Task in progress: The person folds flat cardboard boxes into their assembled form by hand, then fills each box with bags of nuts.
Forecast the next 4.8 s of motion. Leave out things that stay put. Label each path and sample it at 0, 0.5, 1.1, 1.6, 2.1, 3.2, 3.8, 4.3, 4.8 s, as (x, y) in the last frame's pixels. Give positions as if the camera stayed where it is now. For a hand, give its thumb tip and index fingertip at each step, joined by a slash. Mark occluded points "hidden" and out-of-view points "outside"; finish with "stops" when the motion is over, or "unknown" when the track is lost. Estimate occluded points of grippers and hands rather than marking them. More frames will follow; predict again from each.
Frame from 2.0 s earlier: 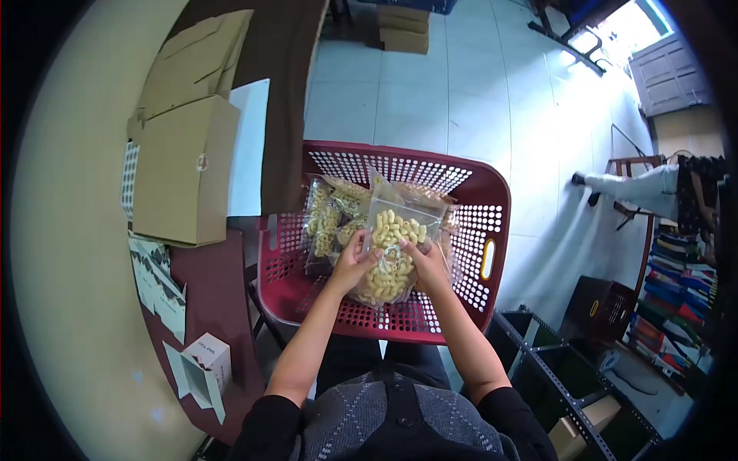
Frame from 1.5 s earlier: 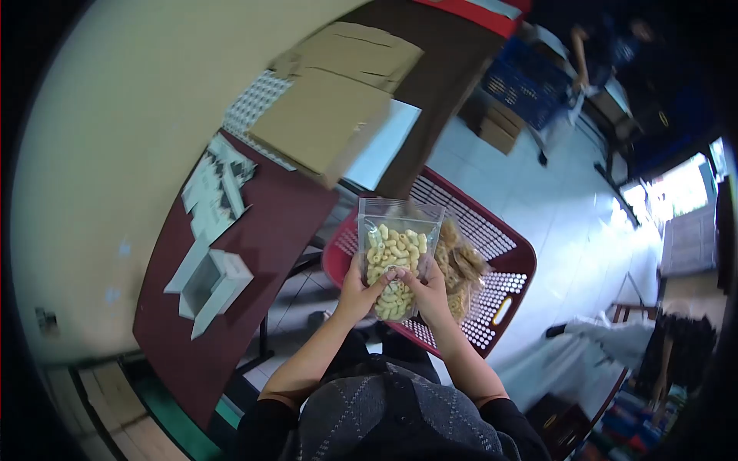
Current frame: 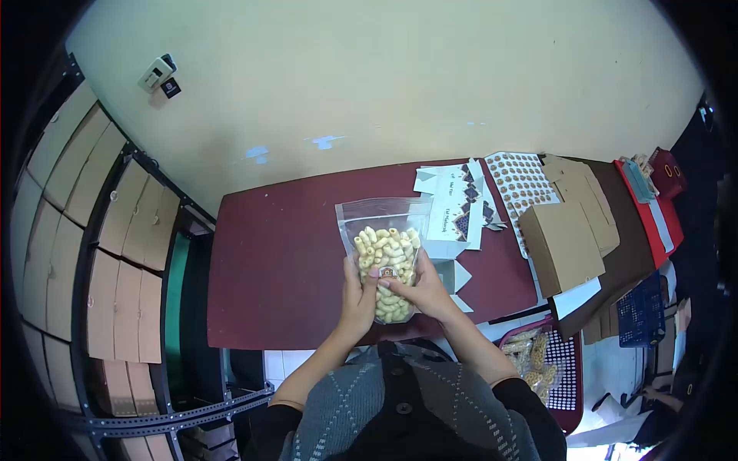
clear bag of cashews: (386, 256) (405, 251) (405, 277) (423, 240) (420, 267) (429, 265) (433, 264) (410, 274) (406, 279)
white folded gift box: (447, 282) (447, 282) (447, 282) (447, 282) (447, 282) (447, 282) (447, 282) (420, 284) (427, 283)
left hand: (372, 269)/(366, 252) (389, 257)/(387, 240) (396, 245)/(397, 247) (381, 252)/(382, 214) (417, 280)/(419, 264) (413, 286)/(432, 254) (381, 249)/(375, 228) (391, 289)/(386, 279) (390, 288)/(387, 274)
right hand: (385, 283)/(397, 242) (422, 252)/(420, 238) (422, 255)/(417, 254) (449, 242)/(436, 219) (423, 262)/(443, 236) (437, 278)/(465, 217) (462, 271)/(445, 247) (432, 270)/(422, 246) (400, 292)/(397, 265)

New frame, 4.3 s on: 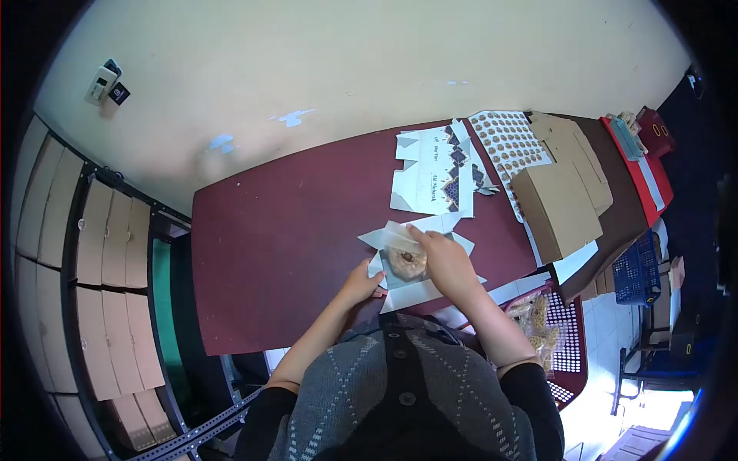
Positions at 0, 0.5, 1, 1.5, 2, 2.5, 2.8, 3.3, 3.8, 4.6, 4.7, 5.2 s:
clear bag of cashews: (404, 256) (398, 258) (392, 265) (399, 266) (394, 267) (394, 272) (411, 268) stops
clear bag of cashews: hidden hidden hidden hidden hidden hidden hidden hidden (536, 353) (563, 339) (578, 332) (521, 287)
white folded gift box: (415, 263) (420, 258) (420, 264) (420, 263) (421, 270) (419, 274) (427, 269) (448, 272) stops
left hand: (384, 272)/(378, 261) (383, 271)/(378, 256) (386, 273)/(382, 267) (386, 276)/(384, 272) (387, 277)/(384, 270) (384, 271)/(375, 262) (393, 268)/(383, 247) (493, 325)/(506, 307) (521, 353)/(529, 347) (542, 357)/(550, 350) (554, 358)/(563, 347) (508, 299)/(502, 274)
right hand: (429, 253)/(415, 227) (394, 276)/(388, 247) (399, 264)/(405, 257) (408, 278)/(416, 260) (392, 277)/(401, 278) (402, 281)/(404, 278) (424, 285)/(427, 270) (499, 329)/(509, 314) (512, 373)/(509, 373) (555, 346)/(553, 346) (567, 341)/(571, 338) (526, 305)/(532, 280)

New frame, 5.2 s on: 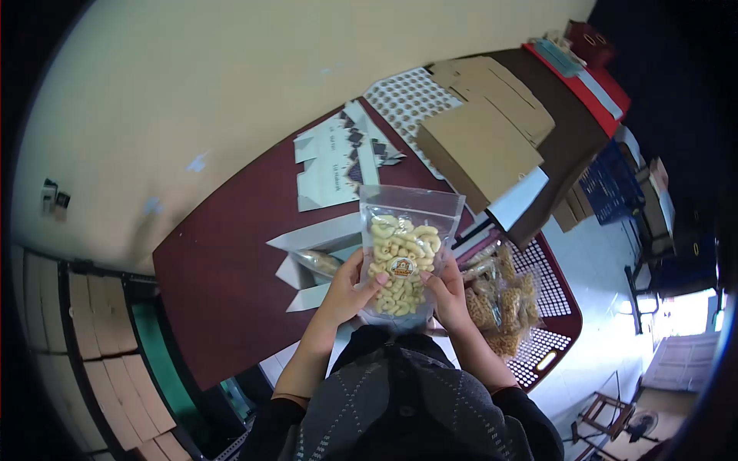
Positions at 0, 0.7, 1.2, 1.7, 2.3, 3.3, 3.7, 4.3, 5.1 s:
clear bag of cashews: (404, 256) (267, 290) (248, 256) (256, 243) (260, 266) (207, 255) (229, 278) (270, 275) (294, 246)
left hand: (388, 274)/(381, 248) (254, 294)/(257, 281) (237, 264)/(242, 252) (260, 260)/(248, 237) (241, 261)/(258, 248) (200, 295)/(200, 250) (239, 295)/(233, 267) (247, 276)/(256, 263) (314, 291)/(315, 271)
right hand: (423, 274)/(429, 243) (275, 294)/(283, 262) (254, 268)/(257, 231) (262, 236)/(267, 219) (261, 259)/(277, 205) (236, 269)/(237, 255) (227, 276)/(233, 230) (293, 250)/(292, 247) (314, 244)/(319, 212)

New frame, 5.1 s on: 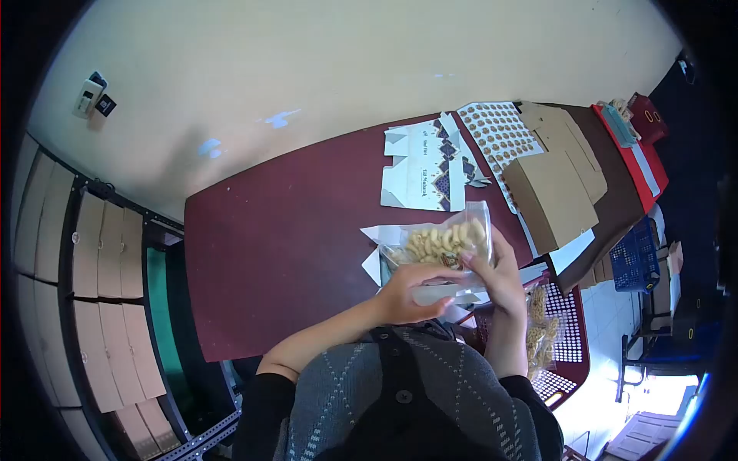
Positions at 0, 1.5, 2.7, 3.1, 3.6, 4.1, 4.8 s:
clear bag of cashews: (444, 248) (417, 244) (408, 251) (410, 258) (422, 256) (435, 259) (435, 259)
white folded gift box: (394, 263) (419, 252) (432, 258) (424, 261) (440, 260) stops
left hand: (447, 297)/(453, 276) (407, 260)/(407, 237) (411, 267)/(390, 248) (411, 271)/(388, 254) (400, 259)/(363, 231) (530, 332)/(543, 307) (526, 353)/(532, 352)
right hand: (467, 251)/(468, 221) (418, 262)/(431, 254) (410, 263)/(419, 253) (418, 258)/(424, 254) (428, 257)/(433, 252) (538, 327)/(540, 320) (533, 362)/(542, 361)

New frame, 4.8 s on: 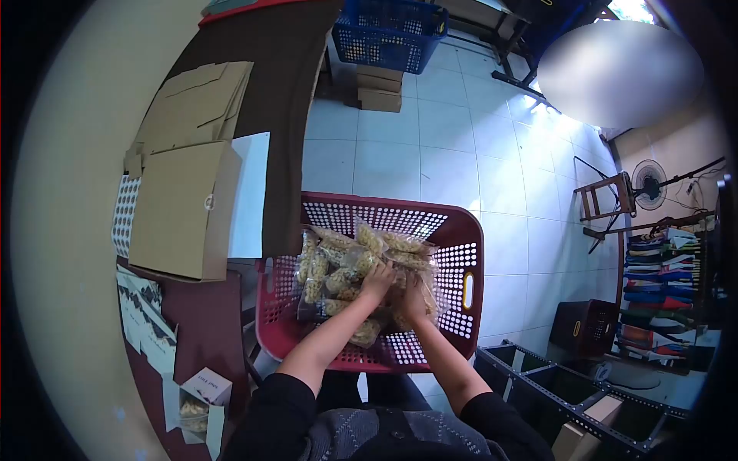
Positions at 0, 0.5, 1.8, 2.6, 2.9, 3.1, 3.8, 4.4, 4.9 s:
clear bag of cashews: (399, 282) (375, 293) outside (144, 451) (146, 450) (146, 456) outside outside (132, 441)
left hand: (388, 283)/(393, 271) (359, 294)/(362, 279) outside outside/(144, 449) outside/(142, 444) outside/(137, 448) outside/(124, 458) outside/(140, 459) outside/(130, 444)
right hand: (397, 291)/(406, 274) (393, 301)/(394, 285) outside/(161, 452) (139, 456)/(130, 433) (134, 451)/(121, 429) (130, 448)/(131, 444) (122, 459)/(122, 450) (135, 459)/(129, 447) (129, 441)/(123, 407)

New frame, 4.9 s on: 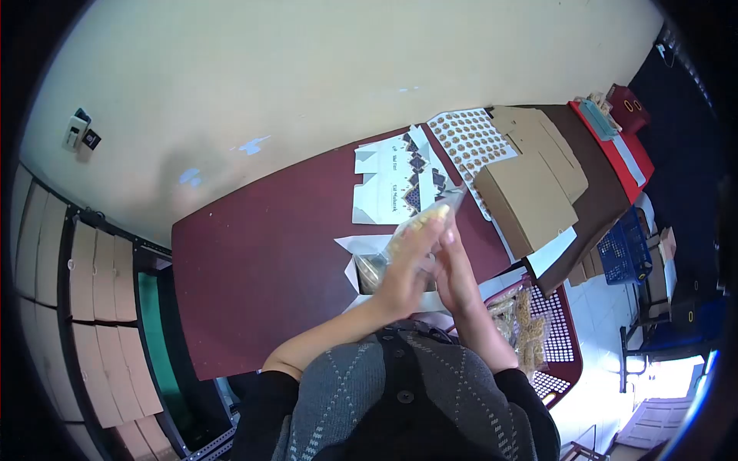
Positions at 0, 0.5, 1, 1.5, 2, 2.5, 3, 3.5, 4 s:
clear bag of cashews: (421, 225) (444, 255) (435, 264) (419, 269) (408, 267) (406, 271) (405, 271) (395, 267) (411, 260)
left hand: (425, 260)/(424, 225) (403, 268)/(414, 263) (407, 294)/(416, 275) (402, 292)/(406, 280) (400, 293)/(405, 279) (398, 293)/(404, 281) (395, 286)/(403, 274) (339, 276)/(339, 269) (354, 286)/(367, 273)
right hand: (449, 230)/(452, 208) (461, 266)/(471, 232) (444, 275)/(447, 252) (430, 277)/(430, 257) (415, 275)/(422, 256) (417, 271)/(406, 257) (407, 273)/(407, 262) (390, 271)/(389, 259) (394, 272)/(386, 263)

